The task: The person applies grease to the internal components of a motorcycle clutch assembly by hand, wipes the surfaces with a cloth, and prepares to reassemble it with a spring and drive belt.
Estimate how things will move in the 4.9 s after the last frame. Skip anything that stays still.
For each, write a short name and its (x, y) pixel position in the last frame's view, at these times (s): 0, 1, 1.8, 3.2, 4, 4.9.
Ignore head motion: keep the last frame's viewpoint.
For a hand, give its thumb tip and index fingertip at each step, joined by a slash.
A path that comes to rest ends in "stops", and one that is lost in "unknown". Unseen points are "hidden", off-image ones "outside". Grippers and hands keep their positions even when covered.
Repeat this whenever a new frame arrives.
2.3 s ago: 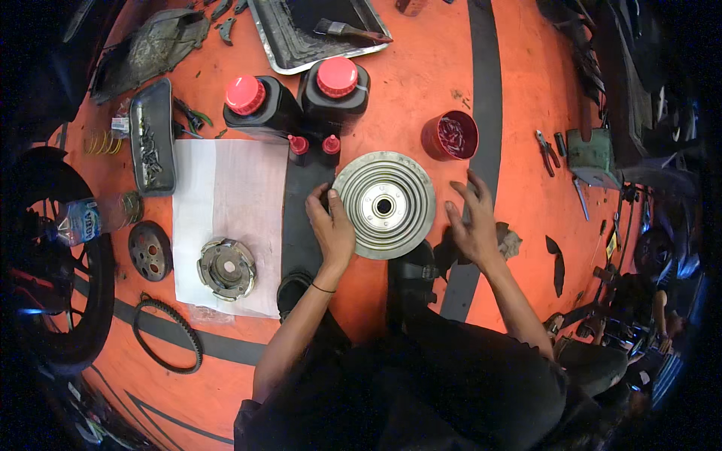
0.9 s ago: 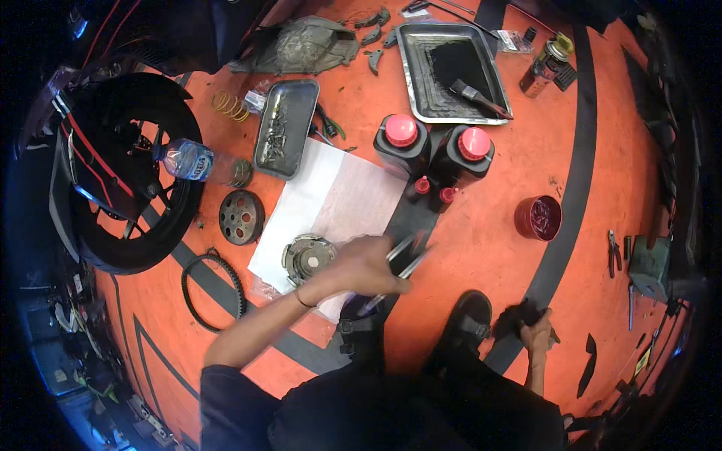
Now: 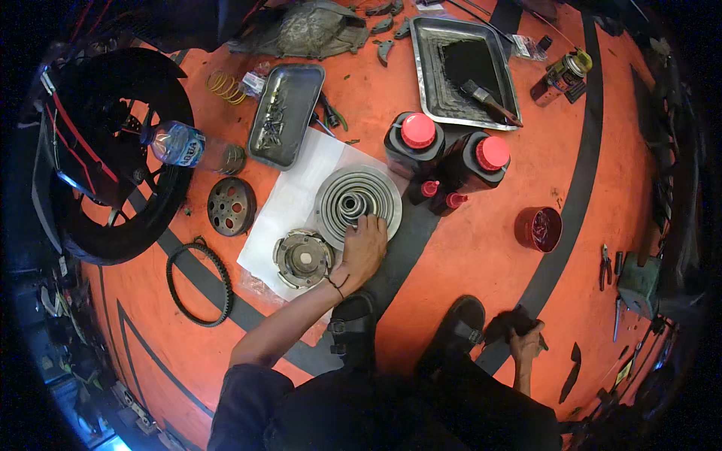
dark cloth rag: (511, 326) (481, 305) (521, 307) (517, 347) (429, 272) (424, 269)
yellow coil spring: (226, 87) (226, 87) (226, 87) (274, 169) (372, 266) (351, 276)
left hand: (385, 250)/(380, 231) (467, 315)/(470, 291) (301, 141)/(304, 142) (213, 144)/(233, 130) (326, 238)/(348, 240) (343, 288)/(328, 284)
right hand: (513, 328)/(536, 320) (468, 313)/(474, 307) (536, 294)/(534, 298) (511, 341)/(532, 336) (458, 287)/(435, 278) (435, 242)/(408, 251)

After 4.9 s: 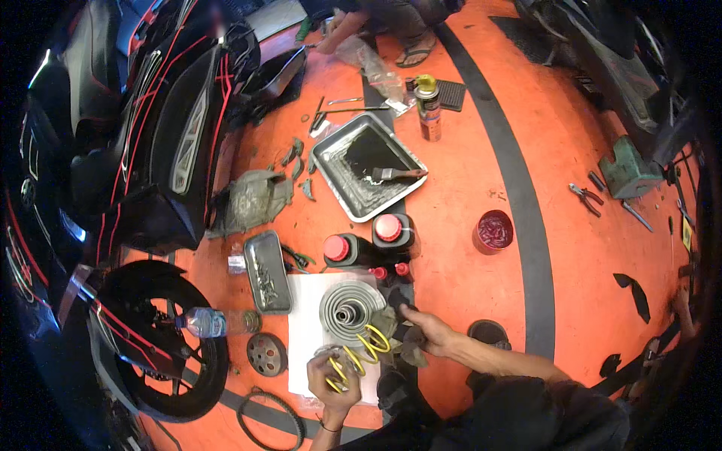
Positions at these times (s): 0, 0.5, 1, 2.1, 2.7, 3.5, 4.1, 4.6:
dark cloth rag: (399, 327) (405, 319) (390, 323) (387, 358) (376, 322) (380, 378) (408, 376) (402, 350)
yellow coil spring: (357, 357) (383, 362) (386, 378) (362, 360) (371, 345) (379, 358) (394, 359) (413, 364)
left hand: (352, 366)/(338, 369) (381, 382)/(367, 386) (380, 386)/(365, 388) (352, 360)/(353, 356) (397, 363)/(393, 355) (380, 337)/(379, 327) (338, 342)/(347, 341) (348, 339)/(351, 335)
right hand: (401, 305)/(390, 321) (415, 299)/(407, 309) (394, 316)/(396, 314) (393, 359)/(403, 353) (380, 323)/(382, 320) (406, 371)/(397, 364) (402, 331)/(399, 339) (408, 341)/(408, 337)

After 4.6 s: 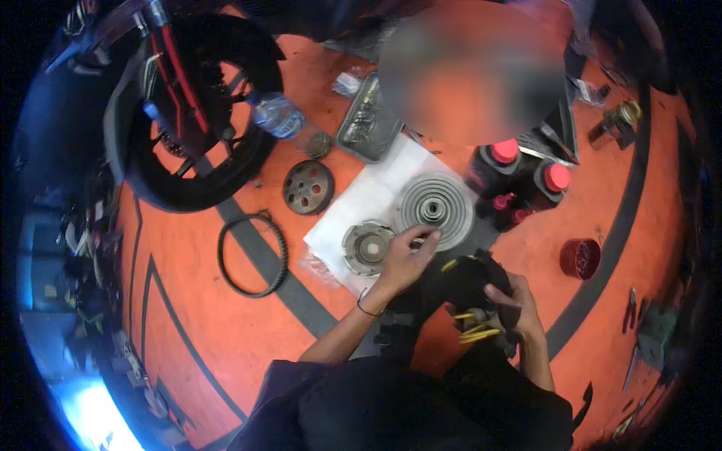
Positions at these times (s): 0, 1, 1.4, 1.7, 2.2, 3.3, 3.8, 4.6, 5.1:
dark cloth rag: (468, 289) (509, 303) (509, 303) (509, 303) (509, 303) (509, 303) (509, 303) (509, 303) (496, 287)
yellow coil spring: (472, 310) (507, 268) stops
black toothed drive belt: (253, 256) (321, 213) (553, 223) (586, 189) (433, 177) (627, 270) (632, 194) (691, 240) (644, 189)
left hand: (418, 235)/(419, 234) (154, 233)/(180, 216) (311, 126)/(352, 142) (355, 127)/(420, 162) (326, 122)/(383, 152) (548, 287)/(539, 277) (579, 237)/(575, 243) (459, 299)/(457, 294) (471, 294)/(461, 288)
right hand: (483, 284)/(478, 279) (473, 256)/(473, 217) (626, 286)/(594, 288) (613, 278)/(588, 268) (534, 248)/(547, 239) (668, 196)/(666, 202) unknown

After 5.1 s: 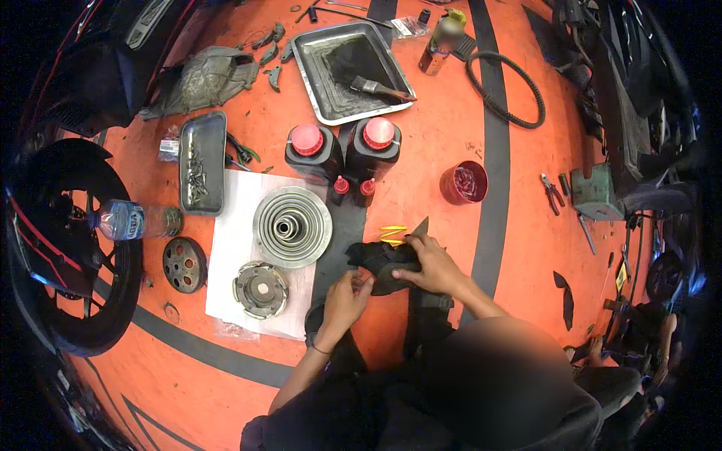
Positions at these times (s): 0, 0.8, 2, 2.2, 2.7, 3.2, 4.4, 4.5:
dark cloth rag: (386, 264) (364, 263) (302, 272) (332, 297) (348, 321) (330, 282) (397, 319) (399, 320)
yellow coil spring: (393, 236) (411, 248) (390, 246) (370, 253) (372, 302) (386, 280) (357, 270) (344, 258)
left hand: (372, 279)/(362, 278) (355, 281)/(352, 274) (270, 270)/(281, 234) (323, 278)/(328, 237) (392, 318)/(383, 276) (364, 277)/(342, 269) (408, 296)/(414, 293) (412, 301)/(417, 296)
right hand: (402, 265)/(413, 236) (405, 249)/(413, 232) (444, 223)/(415, 196) (412, 249)/(399, 205) (379, 309)/(369, 267) (394, 253)/(398, 257) (360, 260)/(349, 220) (347, 253)/(341, 208)

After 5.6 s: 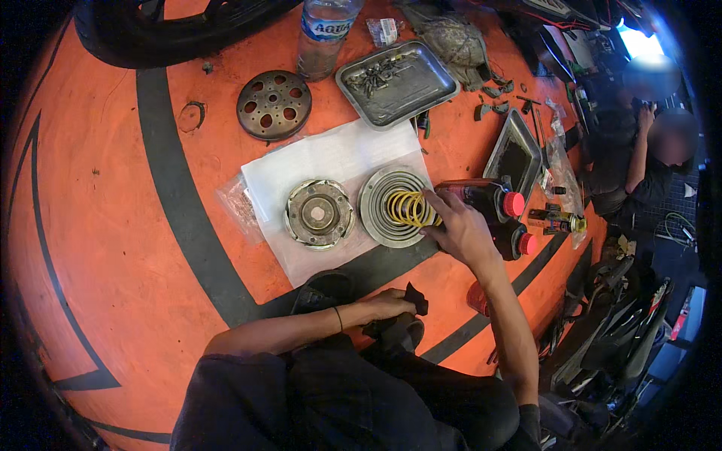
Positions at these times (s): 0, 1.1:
dark cloth rag: (400, 312) (403, 275)
left hand: (416, 311)/(417, 311) (406, 255)/(411, 254)
right hand: (425, 232)/(429, 191) (403, 284)/(420, 254)

